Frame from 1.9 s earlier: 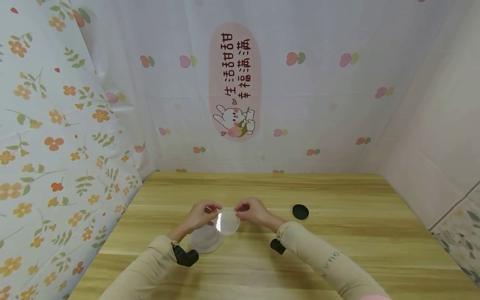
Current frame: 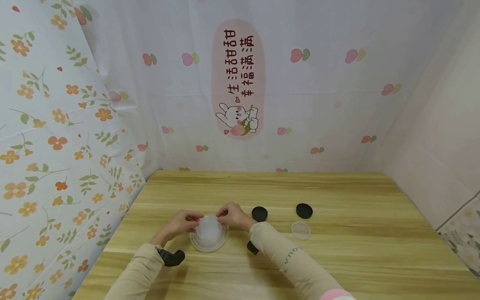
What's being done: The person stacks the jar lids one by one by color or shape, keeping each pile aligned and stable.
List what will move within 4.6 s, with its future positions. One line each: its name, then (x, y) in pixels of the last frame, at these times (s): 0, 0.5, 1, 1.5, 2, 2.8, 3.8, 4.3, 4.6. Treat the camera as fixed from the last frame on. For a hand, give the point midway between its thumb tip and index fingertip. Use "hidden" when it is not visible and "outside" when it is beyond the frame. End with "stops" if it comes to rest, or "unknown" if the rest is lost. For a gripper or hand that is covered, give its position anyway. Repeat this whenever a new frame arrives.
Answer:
small clear plastic lid: (301, 230) (301, 230) (301, 230) (301, 230) (301, 230) (301, 230) (290, 233) (284, 235) (283, 233)
left hand: (203, 221) (203, 218) (207, 210) (239, 212) (270, 217) (297, 228) (286, 232) (280, 232) (279, 228)
right hand: (219, 221) (218, 219) (232, 214) (255, 212) (284, 210) (310, 225) (297, 230) (292, 231) (291, 227)

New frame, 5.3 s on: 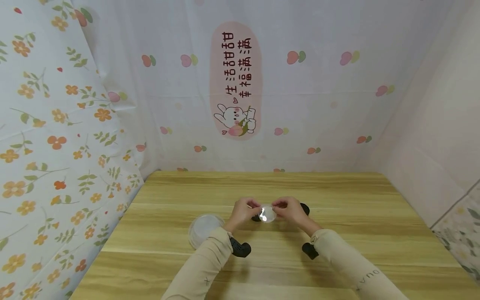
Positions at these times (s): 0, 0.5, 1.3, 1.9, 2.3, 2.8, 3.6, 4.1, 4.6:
small clear plastic lid: (267, 213) (253, 203) (215, 213) (208, 220) (208, 222) stops
left hand: (264, 210) (248, 199) (211, 208) (203, 215) (202, 218) (201, 218) (208, 212) (228, 209) (256, 211)
right hand: (276, 208) (260, 198) (224, 207) (214, 213) (215, 216) (214, 219) (224, 214) (249, 210) (272, 208)

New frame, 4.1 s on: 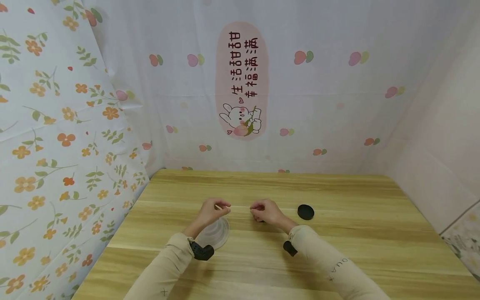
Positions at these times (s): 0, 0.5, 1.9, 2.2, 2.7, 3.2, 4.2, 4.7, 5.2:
black jar lid: (305, 212) (305, 212) (306, 212) (306, 212) (301, 216) (298, 219) (285, 211) (270, 206) (263, 208)
left hand: (232, 209) (260, 212) (306, 217) (306, 216) (299, 218) (296, 222) (281, 212) (267, 205) (259, 206)
right hand: (253, 211) (276, 210) (317, 209) (315, 210) (309, 213) (305, 216) (292, 206) (278, 203) (271, 205)

